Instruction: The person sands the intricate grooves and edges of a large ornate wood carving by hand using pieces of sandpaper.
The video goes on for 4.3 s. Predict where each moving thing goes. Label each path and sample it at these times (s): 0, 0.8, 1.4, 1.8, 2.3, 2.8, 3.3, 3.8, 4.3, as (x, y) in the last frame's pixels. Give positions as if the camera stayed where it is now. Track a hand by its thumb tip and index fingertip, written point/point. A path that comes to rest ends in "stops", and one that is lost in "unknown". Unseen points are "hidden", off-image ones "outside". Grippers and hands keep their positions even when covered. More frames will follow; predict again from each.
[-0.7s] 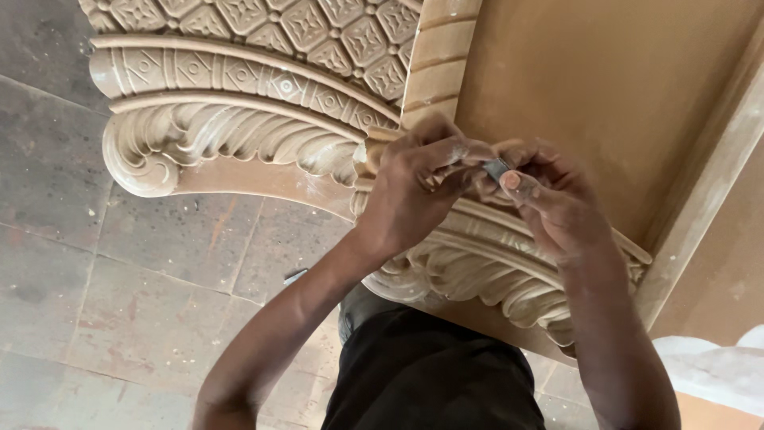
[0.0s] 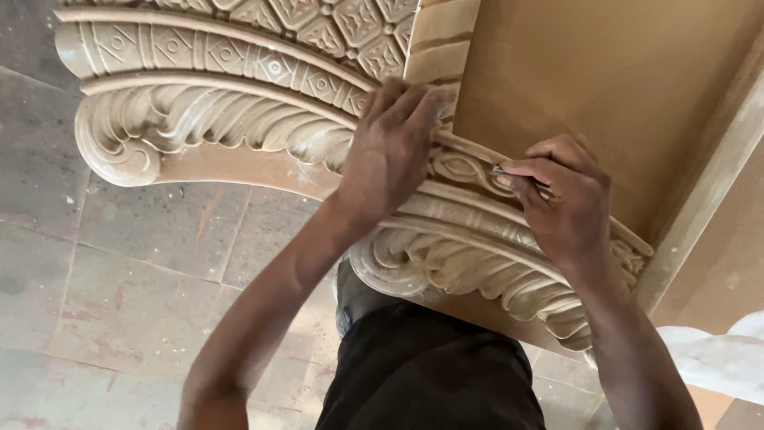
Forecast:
small folded gray sandpaper piece: (499, 172) (528, 157) (502, 181) (515, 177) (520, 175) (524, 201) (517, 181) (542, 199) (557, 213)
left hand: (431, 115)/(451, 94) (425, 115)/(437, 91) (428, 112)/(435, 88) (428, 108)/(435, 91) (423, 112)/(437, 98) (420, 122)/(435, 102) (415, 123)/(435, 104) (421, 128)/(433, 108) (474, 171)/(495, 153)
right hand: (497, 172)/(505, 161) (506, 159)/(512, 152) (503, 197)/(497, 189) (511, 177)/(515, 173) (532, 182)/(532, 179) (522, 204)/(520, 198) (531, 188)/(531, 189) (547, 199)/(540, 196) (561, 214)/(563, 213)

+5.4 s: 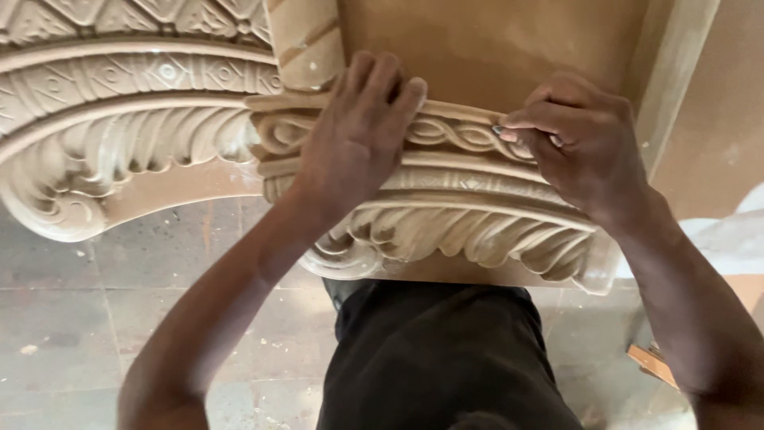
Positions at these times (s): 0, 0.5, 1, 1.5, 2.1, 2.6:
small folded gray sandpaper piece: (498, 129) (546, 142) (541, 149) (541, 145) (549, 153) (540, 149)
left hand: (405, 117)/(415, 86) (400, 112)/(412, 85) (388, 115)/(408, 83) (394, 112)/(409, 85) (389, 113)/(403, 91) (382, 109)/(399, 91)
right hand: (506, 124)/(507, 123) (560, 143)/(563, 140) (550, 155)/(557, 151) (541, 140)/(544, 139) (560, 159)/(563, 158) (551, 155)/(559, 151)

